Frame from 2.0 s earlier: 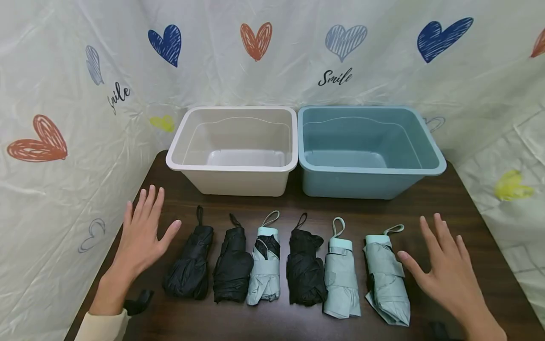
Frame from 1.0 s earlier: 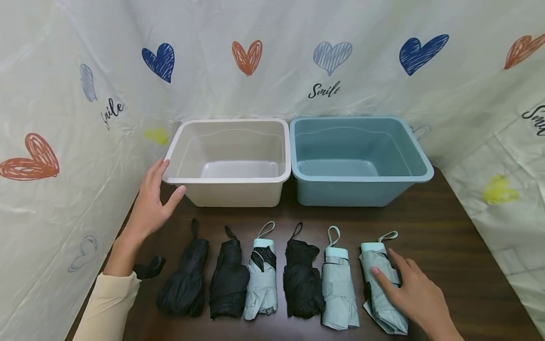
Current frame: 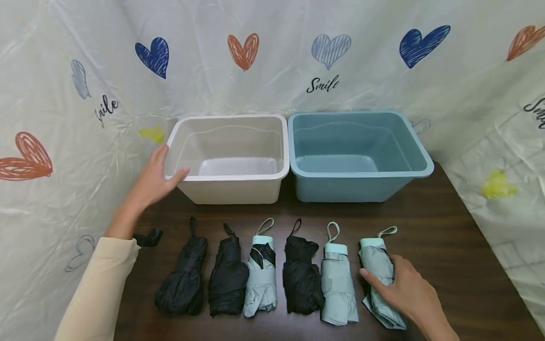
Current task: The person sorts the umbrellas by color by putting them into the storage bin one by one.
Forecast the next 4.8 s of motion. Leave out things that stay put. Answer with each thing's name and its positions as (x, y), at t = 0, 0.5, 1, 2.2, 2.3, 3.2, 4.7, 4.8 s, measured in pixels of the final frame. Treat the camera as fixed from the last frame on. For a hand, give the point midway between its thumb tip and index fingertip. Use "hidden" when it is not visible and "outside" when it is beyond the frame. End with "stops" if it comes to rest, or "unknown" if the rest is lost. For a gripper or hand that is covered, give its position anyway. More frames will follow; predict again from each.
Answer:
mint folded umbrella: (381, 283) (382, 283) (383, 284) (400, 244) (401, 239) (410, 182) (384, 130) (383, 130)
right hand: (387, 264) (388, 265) (390, 263) (405, 225) (405, 220) (417, 166) (388, 128) (386, 129)

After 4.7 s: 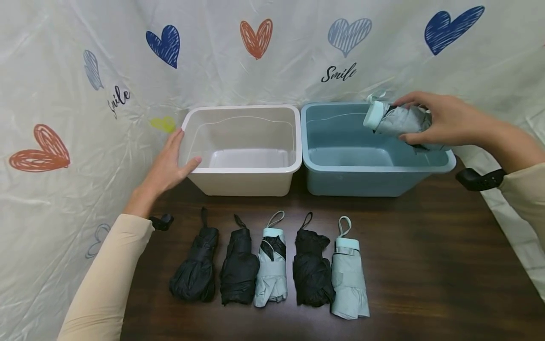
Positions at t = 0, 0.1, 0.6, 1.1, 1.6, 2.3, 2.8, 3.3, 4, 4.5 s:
mint folded umbrella: (404, 123) (403, 123) (396, 138) (369, 153) stops
right hand: (409, 120) (407, 122) (402, 125) (401, 132) (402, 150) (399, 189) (387, 218) (368, 235) (356, 256) (354, 262)

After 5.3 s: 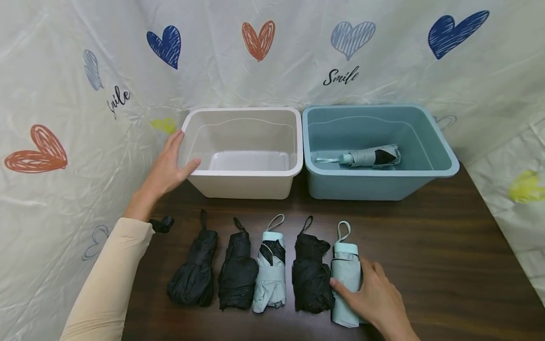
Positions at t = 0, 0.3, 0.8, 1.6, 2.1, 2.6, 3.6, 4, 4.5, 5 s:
mint folded umbrella: (347, 284) (347, 285) (347, 287) (352, 291) (360, 283) (373, 268) (394, 238) (401, 223) (406, 192) (410, 155)
right hand: (352, 269) (353, 269) (355, 274) (356, 272) (364, 265) (377, 250) (397, 226) (407, 213) (413, 185) (417, 153)

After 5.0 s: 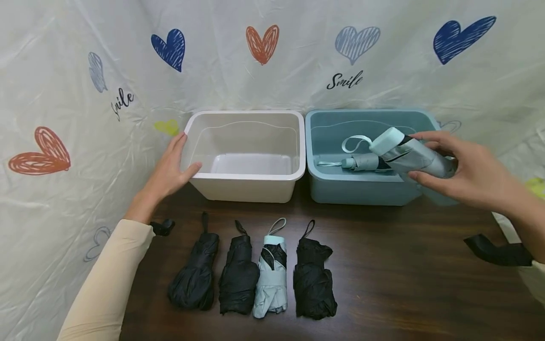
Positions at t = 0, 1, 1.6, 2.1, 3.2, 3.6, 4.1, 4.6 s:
mint folded umbrella: (415, 161) (391, 150) hidden hidden hidden hidden hidden hidden
right hand: (422, 159) (398, 148) (402, 140) (391, 169) (327, 248) (319, 253) (320, 257) (318, 262)

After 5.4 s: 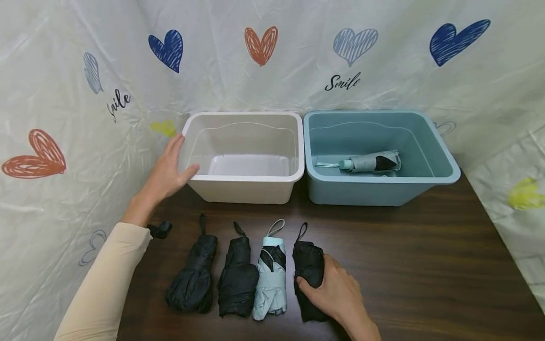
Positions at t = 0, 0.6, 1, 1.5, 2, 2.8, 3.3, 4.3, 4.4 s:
black folded umbrella: (311, 280) (318, 277) (318, 266) (315, 248) (320, 218) (309, 154) (288, 133) (259, 135) (257, 141)
right hand: (317, 269) (327, 267) (328, 255) (322, 239) (326, 211) (318, 148) (296, 130) (266, 135) (264, 135)

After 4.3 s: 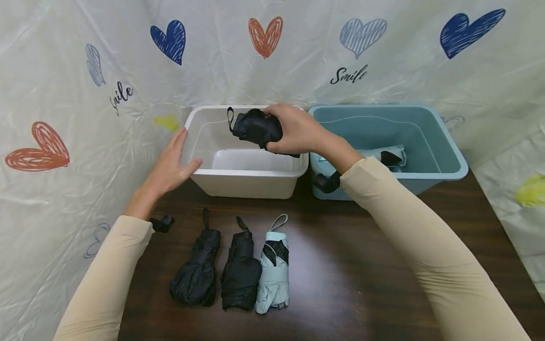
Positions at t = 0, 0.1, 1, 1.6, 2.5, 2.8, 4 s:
black folded umbrella: (263, 130) (261, 136) (250, 158) stops
right hand: (270, 129) (268, 130) (322, 132) (367, 138) (445, 139) (442, 145) unknown

